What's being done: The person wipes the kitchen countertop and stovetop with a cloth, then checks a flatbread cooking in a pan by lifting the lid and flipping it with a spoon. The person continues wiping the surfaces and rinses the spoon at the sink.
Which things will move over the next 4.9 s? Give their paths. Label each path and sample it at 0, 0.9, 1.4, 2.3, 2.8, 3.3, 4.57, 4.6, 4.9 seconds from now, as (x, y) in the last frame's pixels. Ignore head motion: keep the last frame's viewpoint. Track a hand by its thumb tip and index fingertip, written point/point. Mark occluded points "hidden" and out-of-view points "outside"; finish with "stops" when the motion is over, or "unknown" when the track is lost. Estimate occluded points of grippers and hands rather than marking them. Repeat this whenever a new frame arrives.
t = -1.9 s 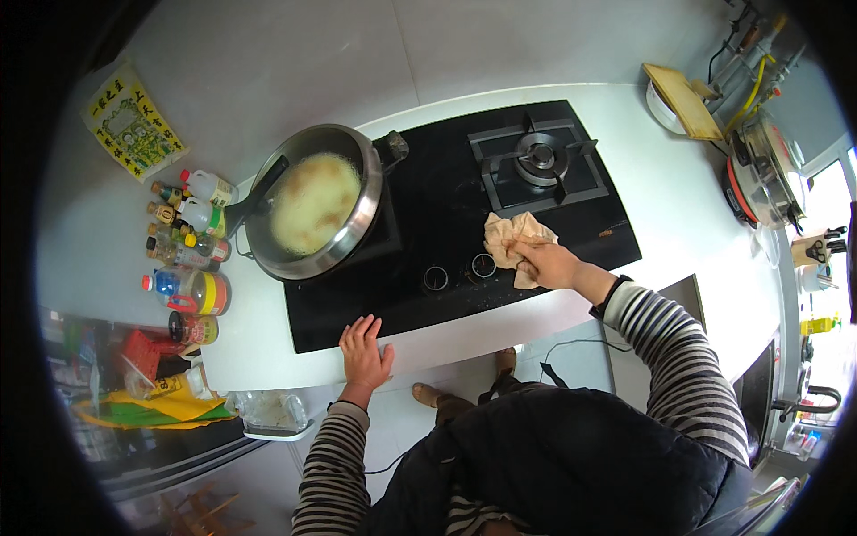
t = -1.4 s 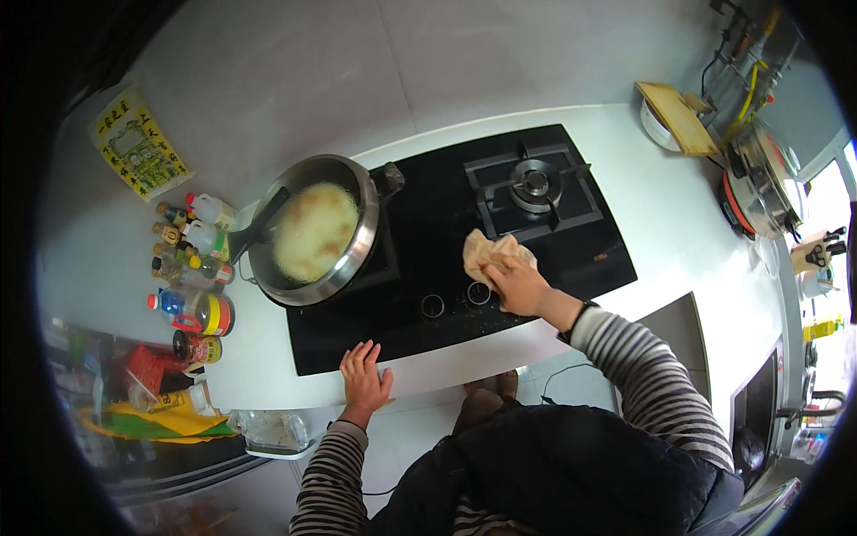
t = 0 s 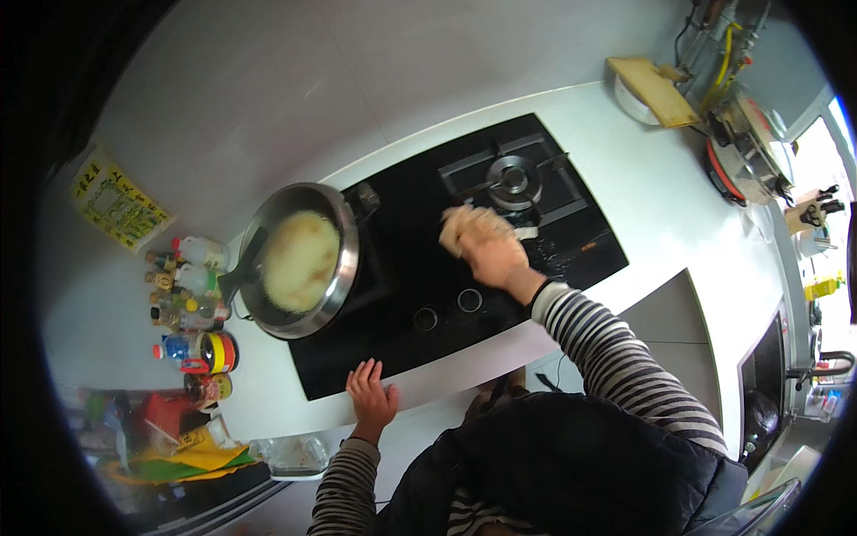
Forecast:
beige cleaning cloth: (473, 230) (601, 208) (565, 192) (522, 115) (524, 116) (451, 138) (437, 142) (428, 145) (380, 163)
left hand: (390, 387)/(378, 365) (385, 383)/(372, 362) (392, 366)/(365, 364) (403, 377)/(374, 371) (405, 380)/(375, 373) (407, 378)/(376, 371) (390, 387)/(365, 375) stops
right hand: (471, 256)/(467, 237) (584, 216)/(582, 198) (558, 215)/(544, 201) (513, 131)/(504, 130) (524, 125)/(504, 130) (449, 148)/(438, 153) (439, 153)/(429, 154) (427, 157)/(413, 158) (390, 161)/(380, 166)

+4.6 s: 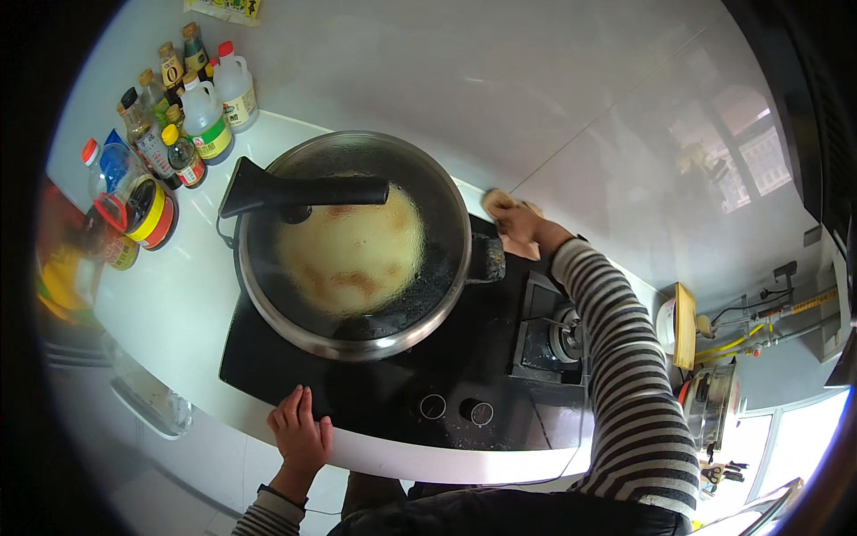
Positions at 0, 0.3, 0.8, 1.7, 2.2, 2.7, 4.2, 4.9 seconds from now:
beige cleaning cloth: (512, 221) (479, 204) (482, 225) (480, 263) (459, 292) (493, 372) (573, 402) (561, 387)
left hand: (322, 422)/(304, 392) (321, 420)/(302, 390) (322, 420)/(303, 389) (323, 419)/(304, 388) (324, 409)/(305, 380) (375, 412)/(360, 391) (393, 409)/(383, 389) (394, 410)/(384, 390)
right hand: (502, 230)/(489, 217) (490, 212)/(474, 206) (469, 256)/(464, 236) (483, 284)/(480, 276) (452, 326)/(443, 310) (485, 409)/(479, 381) (560, 416)/(562, 405) (540, 408)/(546, 397)

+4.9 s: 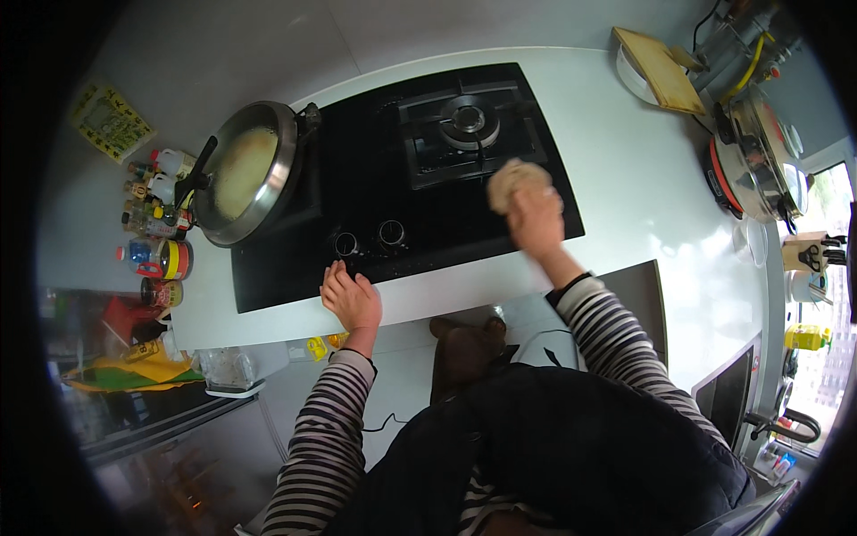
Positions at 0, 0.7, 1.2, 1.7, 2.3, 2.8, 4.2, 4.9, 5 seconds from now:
beige cleaning cloth: (518, 185) (565, 228) (557, 252) (319, 307) (245, 310) (283, 266) (206, 323) (263, 324) (282, 330)
left hand: (357, 276)/(341, 263) (355, 275)/(339, 262) (362, 274)/(345, 262) (335, 320)/(335, 293) (256, 308)/(237, 293) (308, 270)/(287, 247) (215, 316)/(203, 306) (278, 320)/(267, 309) (288, 322)/(279, 310)
right hand: (507, 217)/(509, 203) (550, 250)/(556, 233) (540, 274)/(544, 257) (340, 330)/(330, 313) (363, 277)/(358, 267) (365, 279)/(359, 268) (368, 277)/(364, 266) (365, 274)/(358, 262) (363, 273)/(354, 259)

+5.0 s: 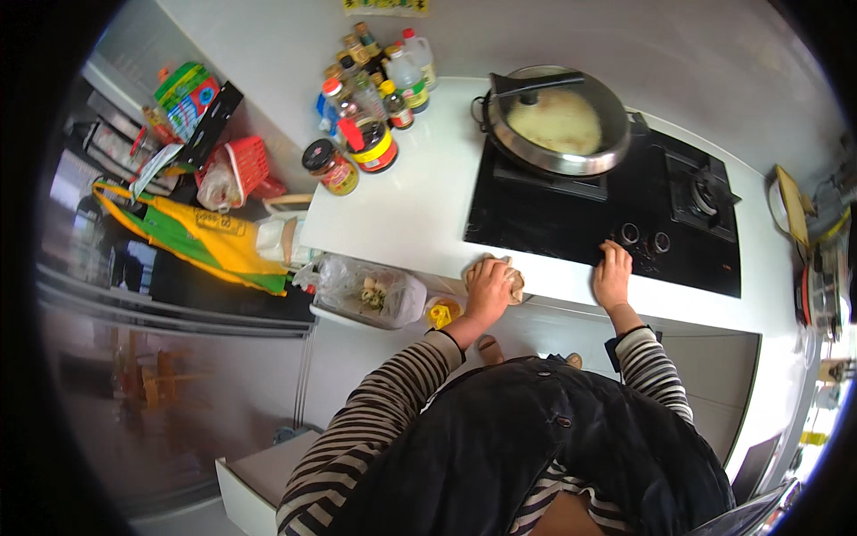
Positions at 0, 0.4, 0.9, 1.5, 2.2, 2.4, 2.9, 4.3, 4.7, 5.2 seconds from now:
beige cleaning cloth: (495, 281) (550, 223) (507, 206) (581, 242) (662, 274) (697, 270) (671, 242) (611, 195) (630, 203) (547, 213)
left hand: (508, 276)/(506, 260) (521, 236)/(506, 207) (496, 256)/(487, 230) (494, 255)/(485, 229) (489, 251)/(482, 229) (518, 257)/(511, 233) (561, 269)/(545, 236) (566, 273)/(548, 239) (565, 273)/(547, 239) (560, 276)/(544, 245)
right hand: (603, 263)/(603, 248) (538, 248)/(540, 224) (500, 233)/(494, 211) (567, 269)/(566, 244) (641, 289)/(647, 269) (679, 278)/(685, 262) (668, 261)/(664, 241) (613, 223)/(599, 208) (637, 229)/(623, 222) (540, 239)/(529, 228)

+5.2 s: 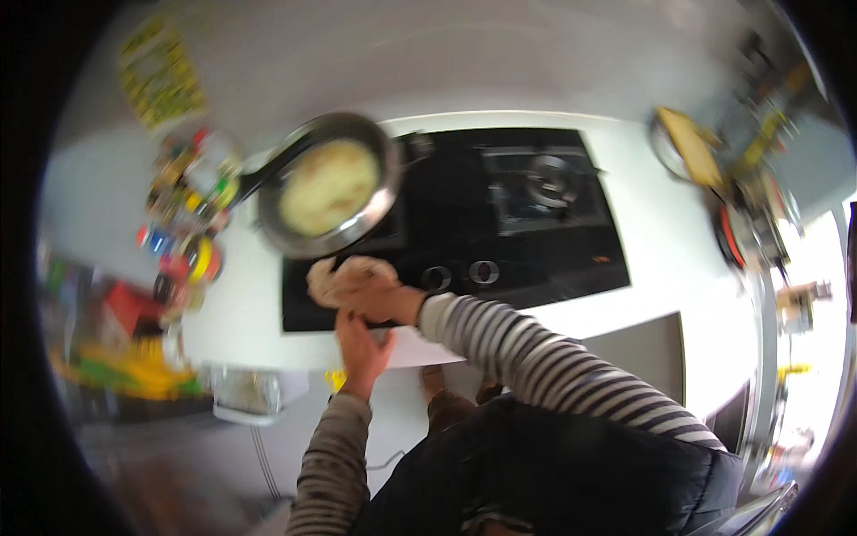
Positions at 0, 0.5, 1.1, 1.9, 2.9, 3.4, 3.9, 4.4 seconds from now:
beige cleaning cloth: (348, 280) (425, 300) (589, 264) (602, 275) stops
white plastic rice spoon: hidden hidden hidden (758, 306) (745, 320) (766, 355) (749, 418) (740, 404)
left hand: (391, 333)/(361, 309) (371, 323)/(359, 312) (361, 312)/(351, 302) (686, 322)/(693, 308) (727, 317)/(724, 322) (737, 352)/(735, 353) (728, 404)/(726, 404) (717, 392)/(716, 392)
right hand: (355, 305)/(341, 298) (431, 332)/(414, 313) (578, 280)/(583, 260) (680, 430)/(679, 425) (703, 425)/(703, 420) (715, 431)/(718, 425) (755, 427)/(761, 426) (751, 408)/(746, 407)

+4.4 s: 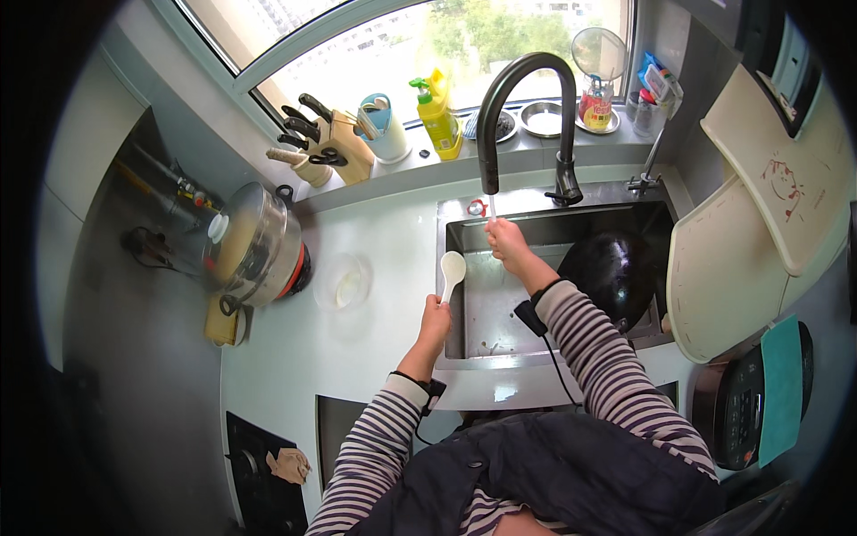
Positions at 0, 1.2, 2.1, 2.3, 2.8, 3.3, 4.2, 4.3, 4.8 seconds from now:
white plastic rice spoon: (451, 277) (478, 286) (518, 258) (505, 263) (384, 349) (309, 504) (275, 514) (281, 518) (302, 530)
left hand: (445, 302)/(445, 303) (474, 305)/(475, 308) (457, 346)/(454, 349) (409, 392)/(411, 396) (347, 505)/(353, 506) outside outside outside outside
right hand: (490, 217)/(486, 228) (518, 254)/(520, 273) (529, 288)/(533, 288) (524, 284)/(526, 278) (415, 348)/(420, 332) (328, 486)/(334, 479) (299, 503)/(303, 496) (306, 508)/(311, 501) (332, 520)/(337, 513)

